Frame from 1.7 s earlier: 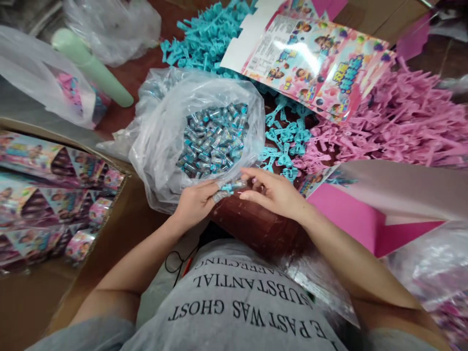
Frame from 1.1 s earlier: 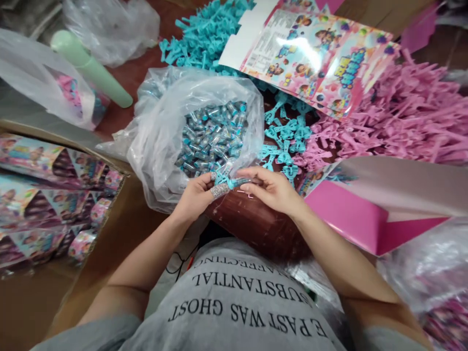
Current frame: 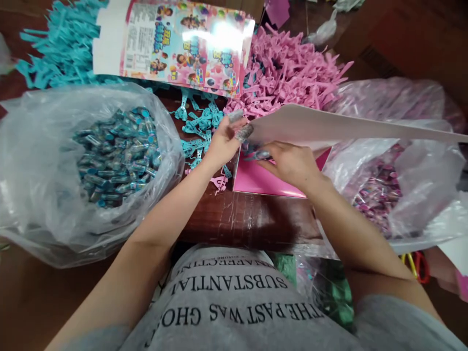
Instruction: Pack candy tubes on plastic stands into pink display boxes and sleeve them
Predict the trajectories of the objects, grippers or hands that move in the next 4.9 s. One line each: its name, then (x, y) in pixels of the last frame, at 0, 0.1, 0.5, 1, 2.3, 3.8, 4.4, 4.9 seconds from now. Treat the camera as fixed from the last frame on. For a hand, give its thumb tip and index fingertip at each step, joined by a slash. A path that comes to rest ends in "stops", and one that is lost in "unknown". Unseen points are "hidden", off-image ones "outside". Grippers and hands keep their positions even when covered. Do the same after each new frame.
pink display box: (285, 146) (288, 139) (292, 138) (289, 144) (287, 151) stops
blue stand with candy tubes: hidden hidden hidden hidden hidden (133, 206) (178, 199) (206, 198)
left hand: (248, 127)/(244, 125) (258, 123)/(251, 136) (256, 123)/(247, 139) (252, 130)/(251, 137) unknown
right hand: (259, 159)/(261, 153) (254, 159)/(259, 157) (251, 159)/(255, 157) (248, 156)/(250, 140) (144, 142)/(138, 135) (146, 167)/(138, 164) (194, 204)/(184, 197) (217, 202)/(212, 184)

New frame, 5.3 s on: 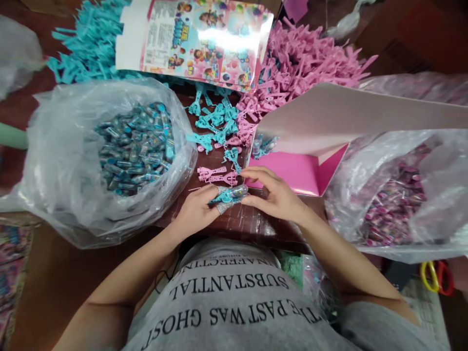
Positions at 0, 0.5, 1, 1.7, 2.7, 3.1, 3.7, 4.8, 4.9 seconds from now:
blue stand with candy tubes: (231, 195) (270, 176) (264, 159) (262, 153) (259, 153) (258, 153) (261, 154) hidden hidden
blue stand with candy tubes: hidden hidden hidden (222, 143) (259, 197) (236, 201) (202, 191) (173, 185) (171, 185)
left hand: (229, 201)/(223, 205) (256, 198)/(242, 168) (242, 168)/(233, 155) (223, 156)/(221, 135) (248, 201)/(260, 189) (231, 205)/(242, 202) (205, 196)/(209, 189) unknown
right hand: (242, 199)/(238, 181) (269, 182)/(268, 172) (271, 160)/(267, 162) (272, 150)/(274, 158) (265, 154)/(265, 154) (266, 157)/(266, 164) (271, 160)/(273, 147) (207, 162)/(203, 145) (180, 162)/(176, 153)

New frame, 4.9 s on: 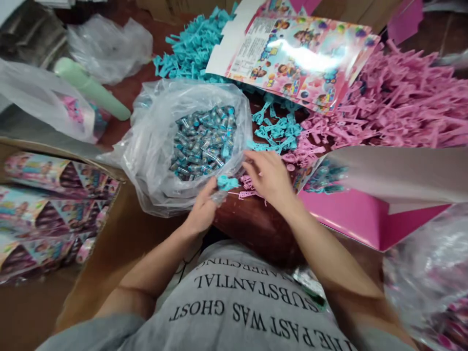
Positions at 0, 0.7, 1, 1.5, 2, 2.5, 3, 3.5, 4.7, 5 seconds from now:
blue stand with candy tubes: (227, 182) (218, 190) (205, 186) (202, 185) (247, 199) (320, 220) (317, 194) (314, 186) (324, 199) (324, 199)
left hand: (225, 188)/(230, 189) (211, 191)/(219, 192) (196, 189)/(201, 191) (204, 191)/(203, 189) (245, 204)/(246, 202) (309, 227)/(304, 191) (300, 207)/(302, 171) (266, 145)/(269, 138) (207, 195)/(206, 204) (198, 198)/(206, 197)
right hand: (242, 164)/(239, 154) (219, 187)/(218, 185) (215, 161)/(221, 184) (214, 183)/(209, 178) (256, 211)/(255, 198) (325, 229)/(319, 211) (317, 204)/(324, 197) (317, 193)/(320, 193) (219, 189)/(211, 185) (212, 186)/(223, 199)

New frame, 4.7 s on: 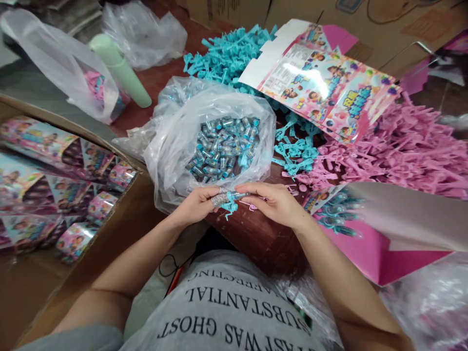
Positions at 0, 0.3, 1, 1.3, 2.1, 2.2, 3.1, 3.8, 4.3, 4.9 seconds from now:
pink display box: (377, 226) (377, 226) (377, 226) (377, 226) (377, 226) (377, 226) (377, 226) (377, 226) (392, 219) (401, 225)
blue stand with candy tubes: (230, 202) (225, 201) (225, 198) (251, 209) (280, 230) (281, 232) (349, 259) (334, 228) (336, 229) (339, 220)
left hand: (226, 202)/(223, 211) (213, 202)/(220, 203) (230, 204)/(225, 198) (252, 216)/(248, 213) (279, 235)/(273, 233) (281, 238)/(275, 236) (308, 254)/(310, 219) (332, 214)/(330, 189) (324, 200)/(334, 188) (351, 214)/(355, 193)
right hand: (243, 199)/(234, 193) (231, 193)/(238, 208) (244, 200)/(234, 191) (264, 222)/(256, 212) (292, 250)/(291, 238) (297, 243)/(295, 253) (349, 265)/(342, 246) (345, 236)/(342, 235) (351, 243)/(339, 239) (347, 236)/(329, 229)

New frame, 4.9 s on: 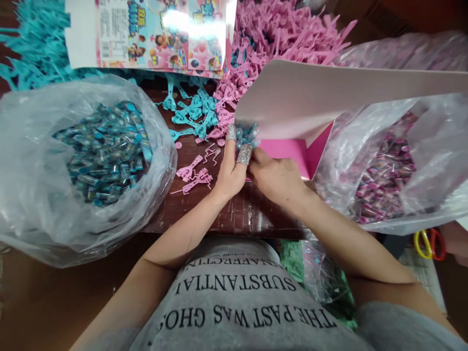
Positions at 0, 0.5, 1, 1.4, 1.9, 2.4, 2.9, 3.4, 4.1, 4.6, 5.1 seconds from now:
pink display box: (287, 129) (282, 138) stops
blue stand with candy tubes: hidden hidden hidden (183, 124) (161, 190) (154, 212) (104, 221) (147, 209) (214, 201) (232, 198) (243, 191)
left hand: (243, 147)/(239, 125) (150, 147)/(136, 128) (151, 118)/(161, 115) (179, 131)/(181, 126) (159, 197)/(161, 196) (150, 219)/(160, 209) (118, 225)/(117, 225) (159, 217)/(161, 209) (221, 211)/(219, 197) (234, 205)/(233, 204) (244, 198)/(242, 196)
right hand: (255, 166)/(249, 167) (195, 181)/(190, 169) (131, 166)/(131, 164) (169, 184)/(173, 176) (166, 184)/(165, 176) (153, 207)/(168, 211) (119, 175)/(120, 178) (151, 218)/(152, 200) (231, 217)/(225, 203) (244, 210)/(245, 198) (270, 198)/(271, 208)

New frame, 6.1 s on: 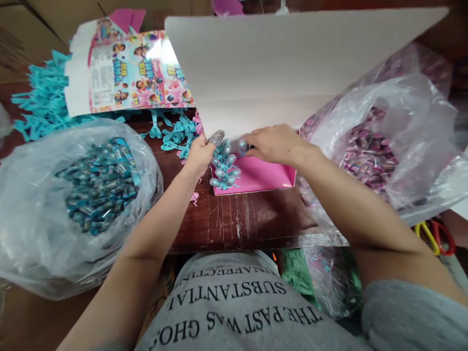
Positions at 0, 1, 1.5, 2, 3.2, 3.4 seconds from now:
blue stand with candy tubes: (242, 147) (267, 156) (311, 169) (265, 144) (240, 141) (240, 144)
right hand: (245, 150)/(244, 147) (274, 174)/(263, 153) (306, 178)/(308, 160) (263, 149)/(264, 138) (244, 145)/(247, 142) (244, 149)/(246, 147)

